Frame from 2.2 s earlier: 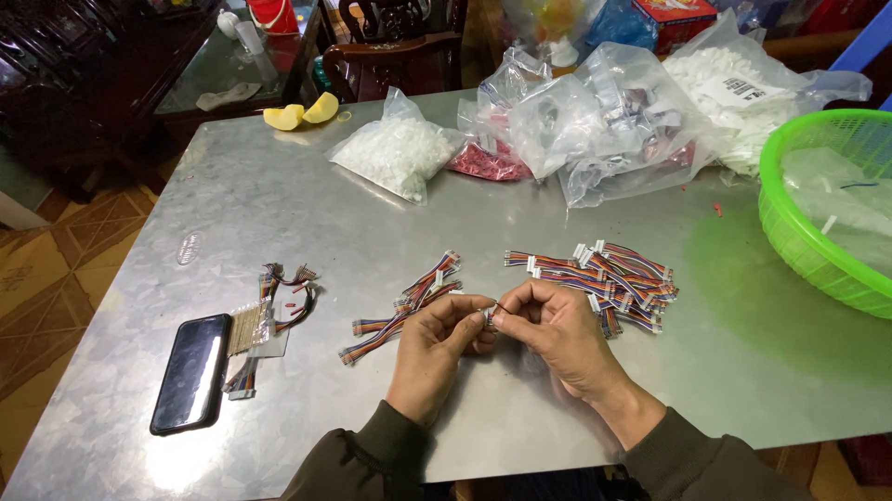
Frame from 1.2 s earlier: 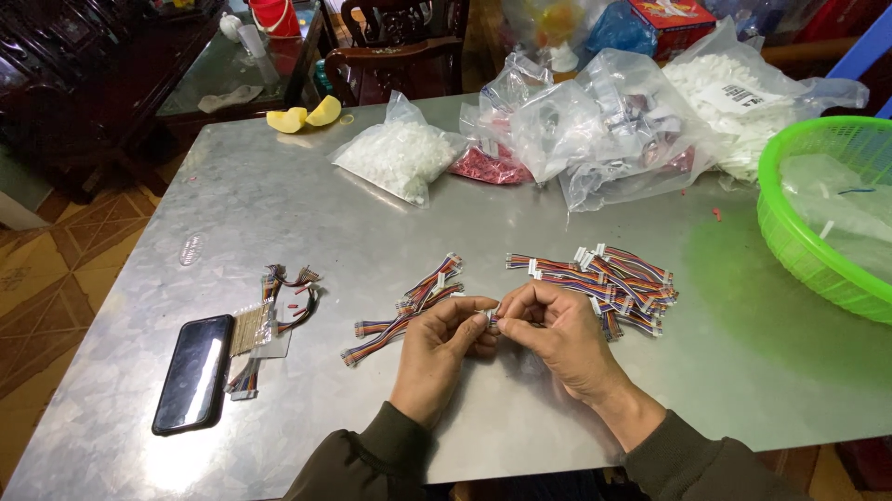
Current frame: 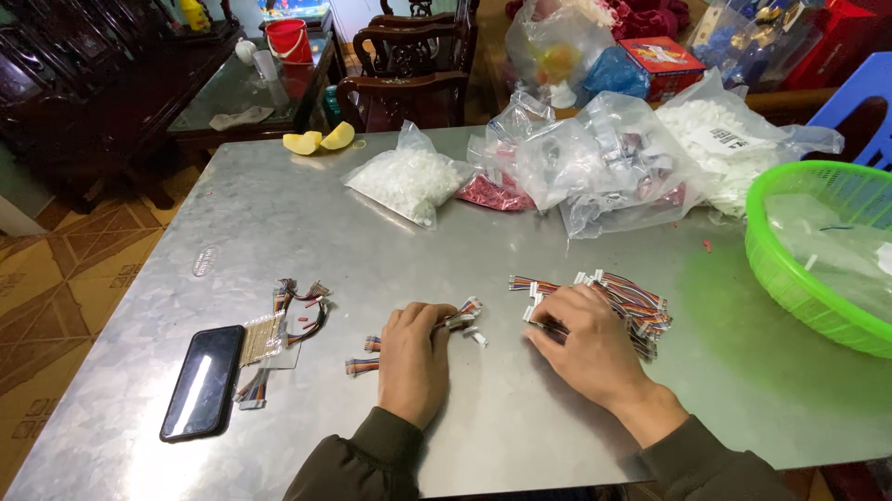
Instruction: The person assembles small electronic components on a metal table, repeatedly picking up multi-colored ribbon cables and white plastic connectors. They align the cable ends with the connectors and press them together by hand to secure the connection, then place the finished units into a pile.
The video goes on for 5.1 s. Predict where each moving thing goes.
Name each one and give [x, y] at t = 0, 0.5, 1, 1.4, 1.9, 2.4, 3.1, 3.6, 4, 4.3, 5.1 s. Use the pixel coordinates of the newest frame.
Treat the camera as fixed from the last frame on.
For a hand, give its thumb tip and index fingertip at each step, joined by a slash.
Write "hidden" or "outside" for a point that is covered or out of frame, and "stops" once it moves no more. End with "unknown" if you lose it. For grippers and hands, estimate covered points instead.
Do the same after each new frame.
multi-colored ribbon cable: [549, 326] [556, 324] [562, 323] [568, 322] [568, 322] [568, 322] hidden hidden hidden hidden hidden
multi-colored ribbon cable: hidden [477, 325] [503, 293] [468, 375] [510, 289] [480, 309] [521, 313] [517, 312] [517, 317] [513, 321] [534, 309]
left hand: [439, 330]/[456, 315] [457, 322]/[472, 319] [417, 328]/[442, 303] [425, 323]/[429, 306] [451, 319]/[447, 330] [475, 325]/[479, 333] [500, 351]/[464, 381] [497, 340]/[499, 330] [500, 345]/[504, 362] [491, 339]/[499, 355] [480, 343]/[480, 340]
right hand: [528, 329]/[541, 326] [516, 333]/[492, 315] [533, 307]/[520, 292] [481, 399]/[492, 396] [514, 311]/[513, 310] [490, 331]/[490, 336] [519, 305]/[520, 316] [507, 314]/[510, 323] [503, 320]/[516, 328] [504, 318]/[511, 326] [515, 311]/[517, 317]

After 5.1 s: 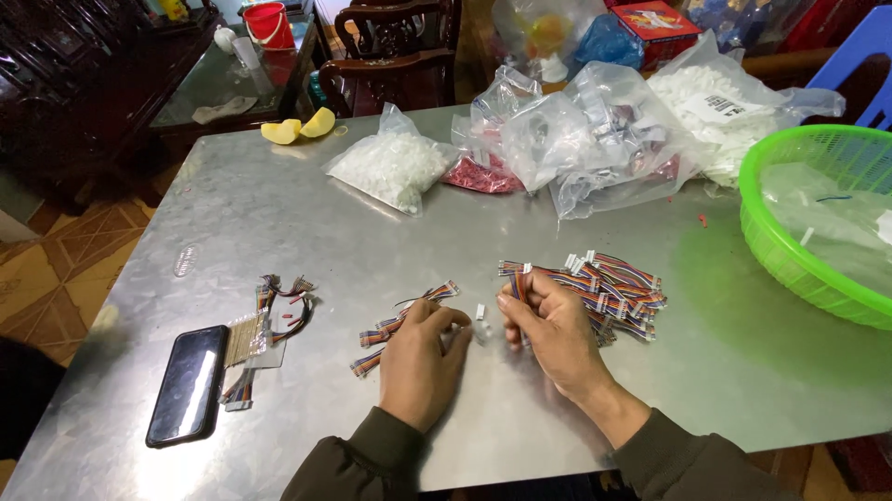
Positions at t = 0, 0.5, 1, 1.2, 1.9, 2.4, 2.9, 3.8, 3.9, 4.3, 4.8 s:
multi-colored ribbon cable: [521, 295] [510, 300] [491, 315] [490, 316] [491, 320] [490, 320] [490, 314] [500, 312] [500, 312] [494, 314] [489, 316]
left hand: [468, 331]/[468, 328] [459, 314]/[466, 291] [459, 310]/[467, 299] [461, 312]/[469, 298] [465, 314]/[470, 310] [463, 315]/[472, 308] [472, 314]/[474, 320] [476, 325]/[479, 304] [476, 324]/[480, 304] [474, 326]/[481, 307] [465, 327]/[474, 308]
right hand: [501, 298]/[504, 304] [491, 308]/[493, 314] [486, 326]/[493, 336] [484, 326]/[493, 335] [482, 331]/[488, 337] [479, 333]/[482, 333] [481, 324]/[484, 328] [487, 329]/[505, 327] [488, 329]/[506, 328] [487, 331]/[503, 330] [482, 329]/[485, 330]

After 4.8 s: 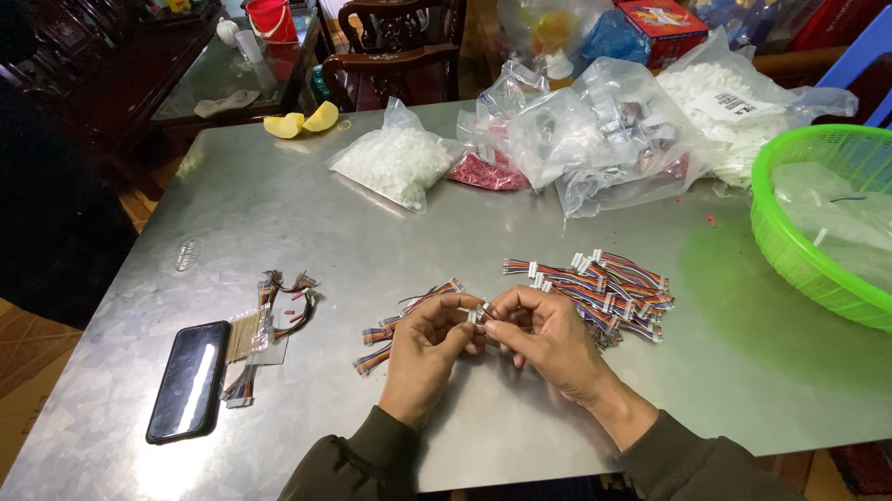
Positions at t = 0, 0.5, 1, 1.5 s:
left hand: [470, 325]/[479, 305] [481, 316]/[483, 323] [483, 316]/[485, 321] [483, 325]/[485, 302]

